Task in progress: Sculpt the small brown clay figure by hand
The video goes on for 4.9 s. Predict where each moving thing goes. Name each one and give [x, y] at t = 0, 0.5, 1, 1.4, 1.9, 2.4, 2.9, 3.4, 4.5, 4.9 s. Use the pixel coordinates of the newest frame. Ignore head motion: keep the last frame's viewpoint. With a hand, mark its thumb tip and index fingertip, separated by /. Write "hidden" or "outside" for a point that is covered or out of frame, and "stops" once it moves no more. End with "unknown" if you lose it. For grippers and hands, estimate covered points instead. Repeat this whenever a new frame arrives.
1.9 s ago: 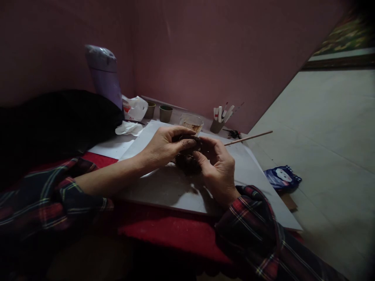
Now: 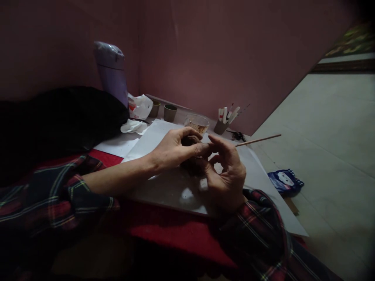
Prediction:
small brown clay figure: [196, 146] [196, 143] [198, 141] [202, 144] [200, 146] [203, 140] [202, 145] [201, 146] stops
left hand: [215, 146]/[206, 141] [209, 144]/[205, 140] [210, 143]/[206, 135] [214, 137]/[210, 136] [208, 144]/[210, 141] [205, 134]/[207, 136] [207, 133]/[206, 149] [211, 147]/[211, 140] [207, 157]/[210, 142] [203, 154]/[208, 148]
right hand: [201, 158]/[210, 136] [201, 155]/[205, 141] [200, 152]/[203, 143] [202, 151]/[204, 142] [206, 150]/[206, 141] [195, 154]/[213, 129] [198, 154]/[205, 140] [207, 148]/[208, 143] [212, 146]/[210, 146] [209, 148]/[210, 146]

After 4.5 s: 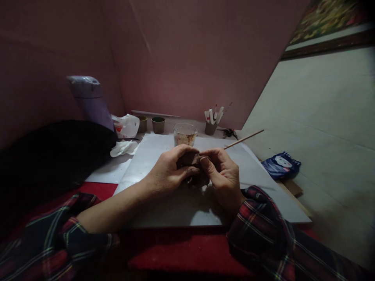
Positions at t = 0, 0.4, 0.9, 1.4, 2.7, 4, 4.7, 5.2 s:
left hand: [199, 168]/[200, 153] [196, 166]/[200, 158] [196, 165]/[197, 167] [196, 161]/[203, 152] [195, 165]/[197, 156] [195, 166]/[200, 159] [199, 167]/[202, 159] [194, 165]/[197, 161]
right hand: [202, 158]/[201, 157] [198, 161]/[200, 156] [198, 159]/[203, 160] [208, 151]/[209, 155] [200, 160]/[200, 153] [205, 156]/[201, 158] [199, 160]/[199, 159] [193, 165]/[195, 158]

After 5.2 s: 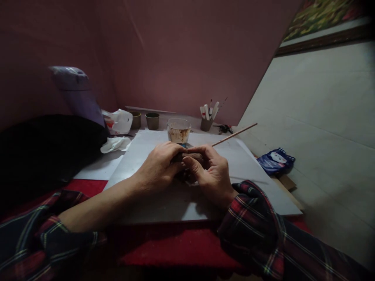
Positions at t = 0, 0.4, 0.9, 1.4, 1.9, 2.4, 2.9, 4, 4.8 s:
right hand: [184, 160]/[187, 153] [187, 159]/[189, 160] [192, 148]/[194, 157] [187, 157]/[191, 155] [188, 156]/[191, 154] [191, 153]/[194, 146] [188, 156]/[189, 153] [189, 156]/[190, 156] [192, 152]/[194, 158]

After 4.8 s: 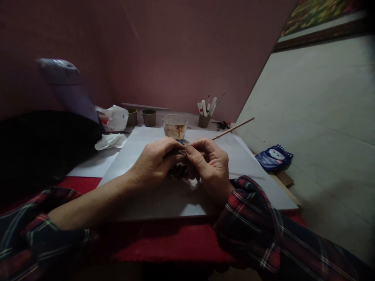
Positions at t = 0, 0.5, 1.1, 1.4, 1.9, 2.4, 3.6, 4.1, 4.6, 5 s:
left hand: [182, 154]/[185, 153] [182, 153]/[184, 154] [188, 154]/[184, 159] [188, 154]/[184, 160] [185, 156]/[183, 160] [183, 156]/[181, 161] [182, 155]/[181, 161] [183, 155]/[184, 159] [183, 155]/[183, 162] [183, 155]/[182, 162]

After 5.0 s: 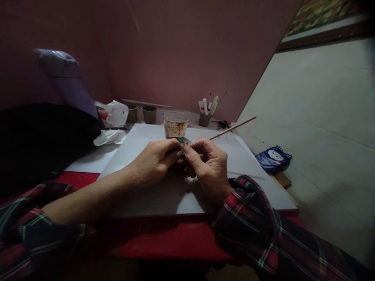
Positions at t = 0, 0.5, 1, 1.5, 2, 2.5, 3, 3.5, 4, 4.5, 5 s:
small brown clay figure: [180, 155] [181, 154] [181, 155] [181, 154] [180, 150] [180, 143] stops
left hand: [182, 153]/[181, 160] [183, 153]/[183, 158] [182, 154]/[182, 159] [183, 153]/[183, 157] [184, 155]/[188, 151] [181, 145]/[180, 133] [187, 148]/[180, 144] [182, 142]/[180, 133] [183, 145]/[180, 133] [184, 150]/[179, 136] [181, 147]/[177, 136]
right hand: [184, 148]/[186, 154] [183, 148]/[186, 154] [182, 149]/[186, 156] [184, 148]/[186, 156] [190, 142]/[193, 152] [193, 138]/[193, 132] [187, 144]/[193, 134] [188, 145]/[185, 140] [179, 155]/[185, 135] [179, 153]/[182, 136] [182, 151]/[181, 138]

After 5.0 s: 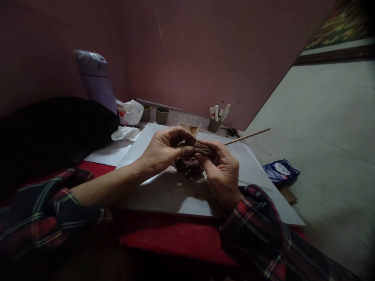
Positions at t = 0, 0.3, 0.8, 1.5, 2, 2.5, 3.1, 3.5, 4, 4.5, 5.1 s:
left hand: [199, 151]/[196, 141] [202, 143]/[200, 142] [203, 149]/[196, 145] [207, 148]/[200, 145] [208, 152]/[201, 149] [205, 147]/[200, 144] [206, 150]/[200, 149] [203, 144]/[200, 144] [204, 151]/[203, 147] [204, 147]/[200, 145] [204, 148]/[200, 147]
right hand: [197, 155]/[198, 142] [198, 158]/[199, 140] [198, 155]/[198, 147] [196, 157]/[202, 137] [201, 155]/[199, 147] [202, 155]/[204, 141] [200, 154]/[201, 144] [199, 155]/[206, 140] [200, 155]/[201, 146] [193, 160]/[201, 141] [198, 156]/[199, 147]

